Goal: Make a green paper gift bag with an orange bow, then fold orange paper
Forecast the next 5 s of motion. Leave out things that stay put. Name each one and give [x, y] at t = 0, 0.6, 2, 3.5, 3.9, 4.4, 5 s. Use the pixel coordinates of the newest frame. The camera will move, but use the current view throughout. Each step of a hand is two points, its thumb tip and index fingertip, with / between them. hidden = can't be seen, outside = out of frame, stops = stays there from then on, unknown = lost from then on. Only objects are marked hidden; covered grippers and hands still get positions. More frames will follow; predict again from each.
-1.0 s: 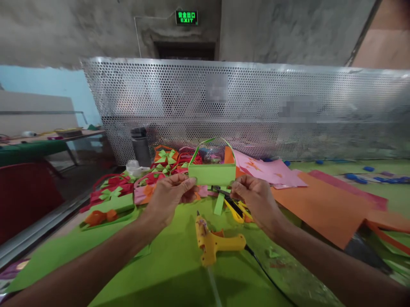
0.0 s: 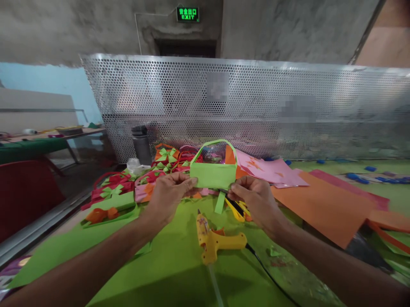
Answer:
green paper gift bag: [213, 175] [215, 182] [213, 191] [209, 193] stops
left hand: [202, 180]/[193, 184] [205, 187]/[201, 195] [224, 213]/[221, 190] [210, 202]/[209, 177] [210, 203]/[209, 179] stops
right hand: [229, 185]/[235, 191] [218, 200]/[226, 171] [208, 221]/[217, 176] [228, 197]/[227, 201] [227, 200]/[226, 203] stops

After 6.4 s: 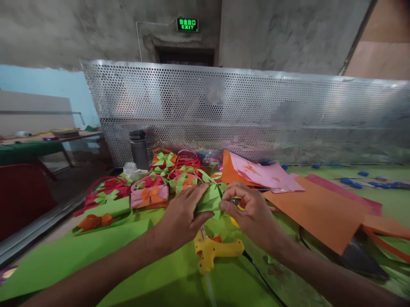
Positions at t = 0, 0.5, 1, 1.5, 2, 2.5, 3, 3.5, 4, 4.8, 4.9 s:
green paper gift bag: [209, 199] [210, 200] [207, 204] [207, 207] [209, 211] [209, 213] [206, 213] [208, 212] [209, 203] [216, 213] [216, 213]
left hand: [211, 210]/[210, 184] [212, 217]/[212, 187] [201, 213]/[210, 194] [211, 220]/[213, 195] [211, 216]/[218, 198] [212, 217]/[218, 205] [207, 213]/[216, 198] [206, 213]/[213, 204] [209, 212]/[214, 193] [202, 215]/[218, 192] [204, 214]/[219, 192]
right hand: [222, 201]/[226, 204] [210, 216]/[221, 180] [218, 218]/[215, 211] [218, 221]/[217, 210] [223, 214]/[217, 210] [222, 214]/[213, 208] [221, 218]/[219, 217] [220, 213]/[218, 203] [211, 218]/[215, 185] [218, 222]/[212, 201] [218, 222]/[213, 202]

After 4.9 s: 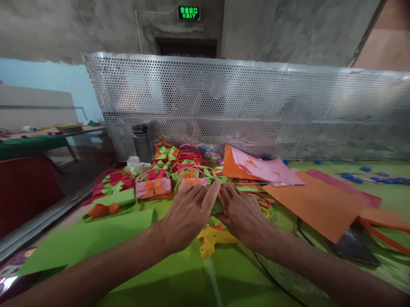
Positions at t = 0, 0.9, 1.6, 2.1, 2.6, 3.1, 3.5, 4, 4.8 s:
green paper gift bag: [217, 203] [212, 212] [214, 219] [213, 231] [206, 223] [201, 220] [205, 224] [203, 226] [209, 231]
left hand: [205, 204]/[220, 183] [202, 229]/[194, 188] [203, 249]/[197, 194] [215, 279]/[197, 200] [217, 255]/[214, 209] [205, 231]/[202, 205] [201, 231]/[205, 212] [202, 235]/[205, 213] [207, 241]/[212, 220]
right hand: [218, 211]/[213, 193] [226, 227]/[223, 203] [225, 235]/[222, 208] [224, 247]/[213, 222] [210, 250]/[206, 223] [215, 241]/[219, 204] [219, 264]/[214, 238] [218, 256]/[213, 236] [225, 227]/[226, 219]

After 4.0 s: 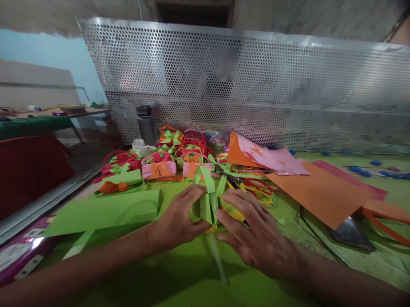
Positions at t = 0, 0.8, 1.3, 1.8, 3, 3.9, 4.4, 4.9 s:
green paper gift bag: [208, 206] [213, 211] [214, 213] [215, 216] [215, 217] [212, 211] [213, 213] [213, 215]
left hand: [206, 214]/[210, 194] [210, 219]/[217, 201] [215, 225]/[221, 199] [216, 230]/[224, 203] [220, 242]/[223, 205] [219, 237]/[219, 200] [216, 241]/[221, 200] [219, 236]/[221, 208]
right hand: [222, 233]/[218, 215] [230, 208]/[231, 201] [231, 207]/[229, 209] [231, 209]/[229, 212] [225, 213]/[233, 215] [228, 206]/[225, 210] [228, 206]/[233, 212] [226, 208]/[226, 214]

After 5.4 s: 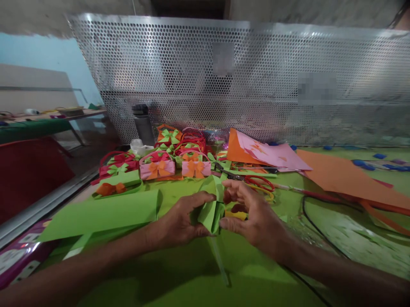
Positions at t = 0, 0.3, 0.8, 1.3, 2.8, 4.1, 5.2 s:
green paper gift bag: [211, 213] [211, 213] [211, 213] [210, 212] [215, 192] [219, 195] [214, 192]
left hand: [218, 231]/[218, 202] [217, 229]/[218, 205] [219, 232]/[218, 207] [215, 226]/[218, 202] [219, 200]/[222, 183] [211, 203]/[226, 187] [217, 201]/[223, 181]
right hand: [219, 219]/[221, 185] [219, 222]/[219, 186] [226, 208]/[220, 186] [225, 218]/[218, 200] [226, 205]/[224, 181] [233, 195]/[232, 197] [220, 211]/[219, 192]

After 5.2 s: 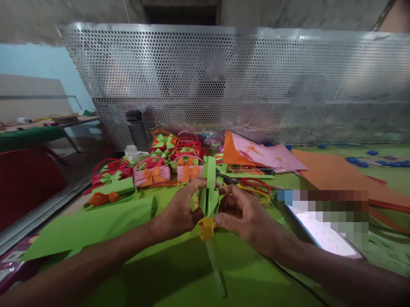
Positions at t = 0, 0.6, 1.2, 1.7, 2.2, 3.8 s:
green paper gift bag: [209, 198] [210, 200] [213, 201] [197, 180] hidden [190, 192]
black smartphone: [320, 228] [320, 228] [320, 228] [320, 228] [320, 228] [278, 180]
left hand: [212, 208]/[217, 187] [212, 207]/[221, 193] [212, 210]/[225, 196] [196, 192]/[206, 178] unknown
right hand: [214, 219]/[213, 199] [214, 216]/[213, 199] [218, 211]/[215, 202] [235, 214]/[230, 192] [306, 202]/[300, 189] [290, 174]/[276, 171]

